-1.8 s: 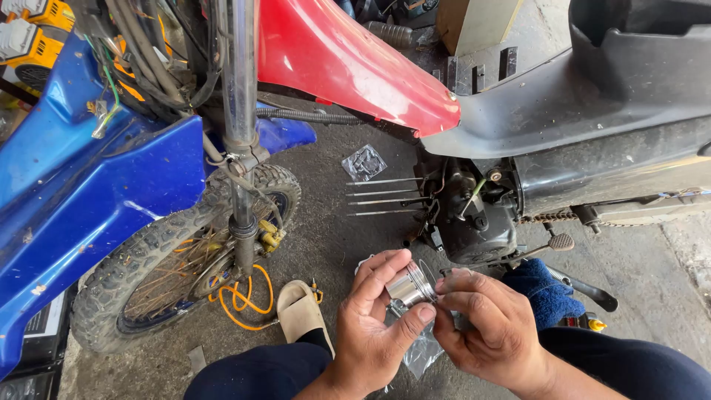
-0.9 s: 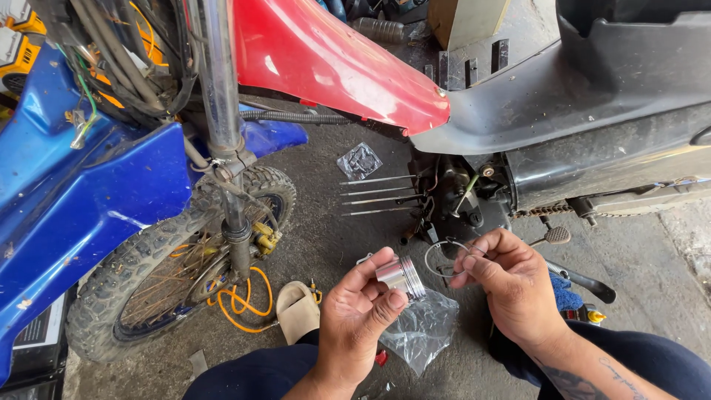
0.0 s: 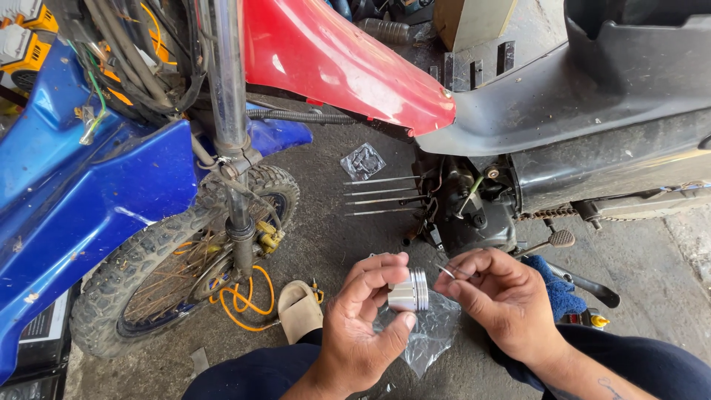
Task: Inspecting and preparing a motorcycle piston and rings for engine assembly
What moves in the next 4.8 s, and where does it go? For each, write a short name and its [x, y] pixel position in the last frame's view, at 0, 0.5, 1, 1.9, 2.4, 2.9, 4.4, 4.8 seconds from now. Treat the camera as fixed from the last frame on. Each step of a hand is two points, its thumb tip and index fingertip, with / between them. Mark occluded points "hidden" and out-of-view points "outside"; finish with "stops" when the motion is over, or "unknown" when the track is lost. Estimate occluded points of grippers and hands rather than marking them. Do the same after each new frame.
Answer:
silver piston: [408, 291] [406, 291] [403, 287] [397, 281] [398, 278] [384, 278] [397, 302] [399, 302]
thin silver piston ring: [447, 273] [440, 293] [437, 300] [417, 280] [416, 278] [404, 265] [415, 297] [418, 297]
dark piston ring: hidden hidden [453, 313] [433, 321] hidden hidden hidden hidden
left hand: [407, 322]/[404, 275] [411, 326]/[403, 305] [412, 320]/[400, 300] [399, 306]/[385, 292] [405, 289]/[405, 252] [392, 278]/[390, 250] [418, 327]/[413, 265] [406, 321]/[416, 272]
right hand: [454, 293]/[460, 283] [441, 322]/[444, 312] [437, 329]/[435, 310] [430, 319]/[418, 303] [427, 314]/[413, 296] [426, 304]/[410, 279] [424, 291]/[430, 297] [425, 289]/[432, 296]

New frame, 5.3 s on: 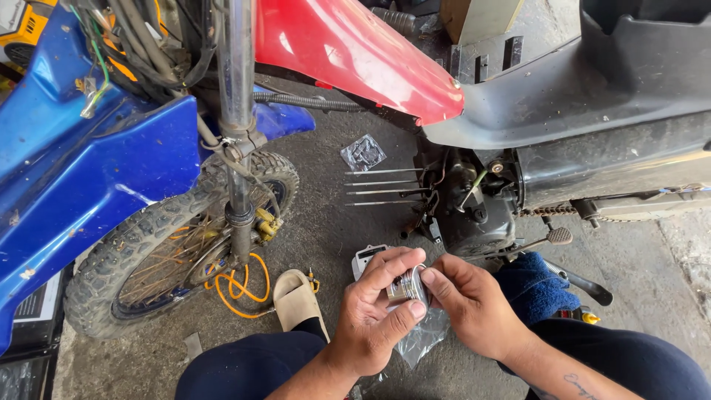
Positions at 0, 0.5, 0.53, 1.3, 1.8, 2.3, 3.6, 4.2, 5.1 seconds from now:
silver piston: [407, 287] [417, 288] [418, 288] [418, 292] [420, 293] [415, 286] [407, 288] [402, 290] [399, 272]
thin silver piston ring: [421, 284] [432, 284] [433, 285] [437, 289] [438, 288] [430, 285] [415, 288] [408, 289] [411, 270]
left hand: [415, 310]/[422, 259] [432, 317]/[423, 256] [432, 318]/[423, 257] [429, 329]/[426, 264] [429, 333]/[427, 263] [421, 313]/[421, 260] [400, 310]/[414, 259] [394, 310]/[411, 263] [394, 286]/[402, 247]
right hand: [429, 277]/[428, 293] [437, 276]/[433, 289] [438, 276]/[434, 290] [440, 280]/[448, 298] [441, 277]/[447, 296] [438, 276]/[444, 294] [435, 280]/[428, 286] [430, 276]/[422, 291] [413, 300]/[420, 285]

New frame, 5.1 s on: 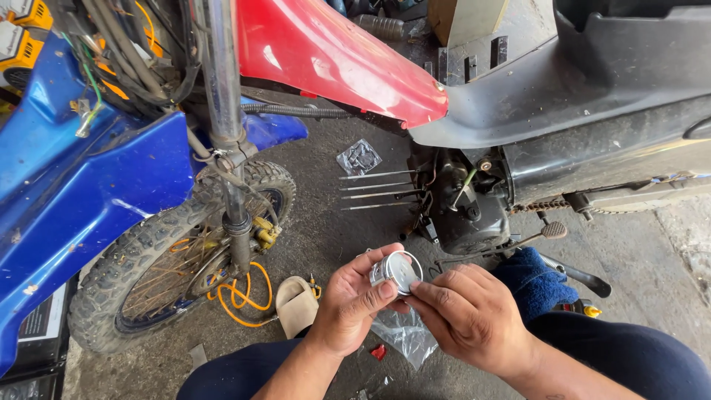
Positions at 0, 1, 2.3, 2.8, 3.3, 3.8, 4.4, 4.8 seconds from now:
silver piston: [394, 274] [400, 282] [415, 311] stops
thin silver piston ring: [404, 272] [424, 306] [432, 321] [436, 324] [437, 327] stops
left hand: [389, 288]/[398, 250] [400, 301]/[408, 255] [412, 334]/[429, 291] [414, 335]/[431, 292] [409, 328]/[431, 293] [409, 331]/[431, 294] [412, 325]/[434, 296] [411, 336]/[435, 297]
right hand: [407, 302]/[413, 286] [442, 295]/[443, 298] [443, 306]/[450, 309] [447, 311]/[451, 312] [448, 313]/[452, 314] [448, 316]/[452, 315] stops

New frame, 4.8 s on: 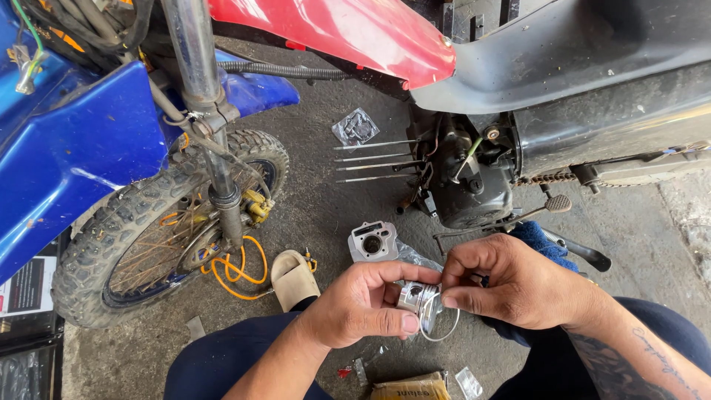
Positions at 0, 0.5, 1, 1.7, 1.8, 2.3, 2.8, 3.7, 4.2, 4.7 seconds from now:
silver piston: [418, 301] [415, 295] [396, 268] [394, 255] [394, 254] [400, 249] [397, 255] [398, 255] [398, 255] [401, 248]
thin silver piston ring: [440, 317] [437, 309] [407, 267] [402, 254] [402, 253] [408, 245] [406, 249] [406, 249] [403, 249] [405, 242]
left hand: [410, 325]/[436, 282] [410, 316]/[432, 279] [388, 283]/[398, 242] [394, 274]/[393, 232] [394, 274]/[392, 231] [389, 261]/[396, 225] [384, 260]/[397, 227] [396, 271]/[389, 230] stops
right hand: [452, 305]/[455, 305] [447, 298]/[451, 297] [424, 291]/[426, 289] [421, 270]/[423, 269] [421, 268]/[422, 268] [422, 270]/[420, 260] [427, 263]/[426, 267] [430, 268]/[424, 255] [429, 266]/[421, 253] [430, 260]/[429, 246]

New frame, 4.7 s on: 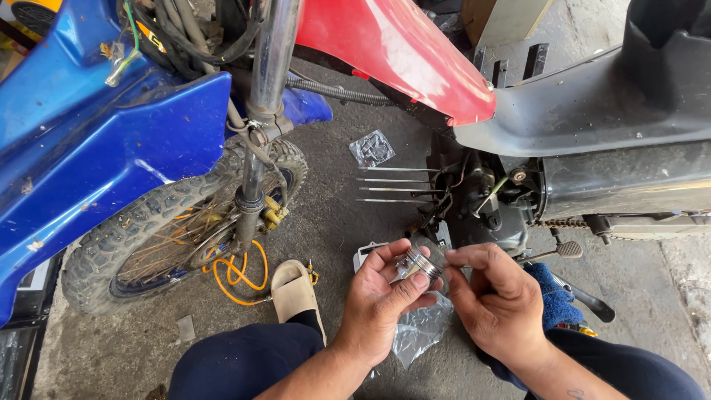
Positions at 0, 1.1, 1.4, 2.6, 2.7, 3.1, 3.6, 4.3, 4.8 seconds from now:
silver piston: [420, 262] [413, 267] [415, 267] [412, 277] [412, 277] [418, 281] [423, 273] [421, 275] [418, 271]
thin silver piston ring: [427, 257] [420, 261] [423, 261] [422, 272] [422, 272] [428, 279] [430, 273] [424, 274] [421, 269]
dark piston ring: hidden hidden hidden hidden hidden hidden hidden [478, 319] [465, 309]
left hand: [418, 281]/[408, 247] [414, 284]/[406, 240] [416, 287]/[408, 239] [428, 304]/[413, 247] [428, 305]/[413, 250] [430, 311]/[423, 253] [421, 298]/[426, 250] [409, 288]/[428, 246] [405, 281]/[427, 241]
right hand: [449, 277]/[450, 264] [447, 295]/[433, 281] [449, 293]/[438, 280] [442, 300]/[441, 293] [438, 302]/[442, 295] [443, 313]/[452, 282] [434, 307]/[442, 281] [446, 277]/[440, 274] [444, 273]/[441, 271]

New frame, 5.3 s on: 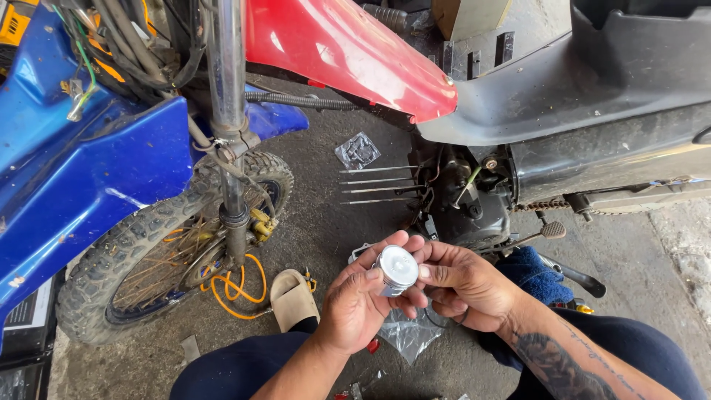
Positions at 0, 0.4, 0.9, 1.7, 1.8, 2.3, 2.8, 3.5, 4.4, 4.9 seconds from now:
silver piston: [396, 270] [388, 272] [383, 298] [387, 307] [391, 309] [392, 315] [392, 313] [400, 303] [396, 303] [389, 291]
thin silver piston ring: [398, 267] [391, 272] [383, 307] [388, 316] [389, 318] [392, 324] [392, 321] hidden [399, 308] [394, 297]
dark piston ring: [442, 309] [443, 302] hidden hidden hidden [429, 332] [429, 326] hidden hidden [429, 329]
left hand: [377, 277]/[404, 236] [374, 272]/[389, 241] [369, 269]/[398, 275] [375, 290]/[411, 294] [377, 287]/[413, 296] [381, 283]/[412, 303] [386, 280]/[410, 300] [399, 273]/[397, 298] [394, 272]/[398, 297] [375, 268]/[395, 268]
right hand: [422, 271]/[413, 263] [416, 280]/[409, 273] [407, 306]/[408, 303] [403, 323]/[403, 311] [399, 326]/[397, 315] [411, 331]/[413, 331] [412, 328]/[412, 322] [423, 312]/[414, 299] [436, 299]/[423, 298] [393, 336]/[405, 275]

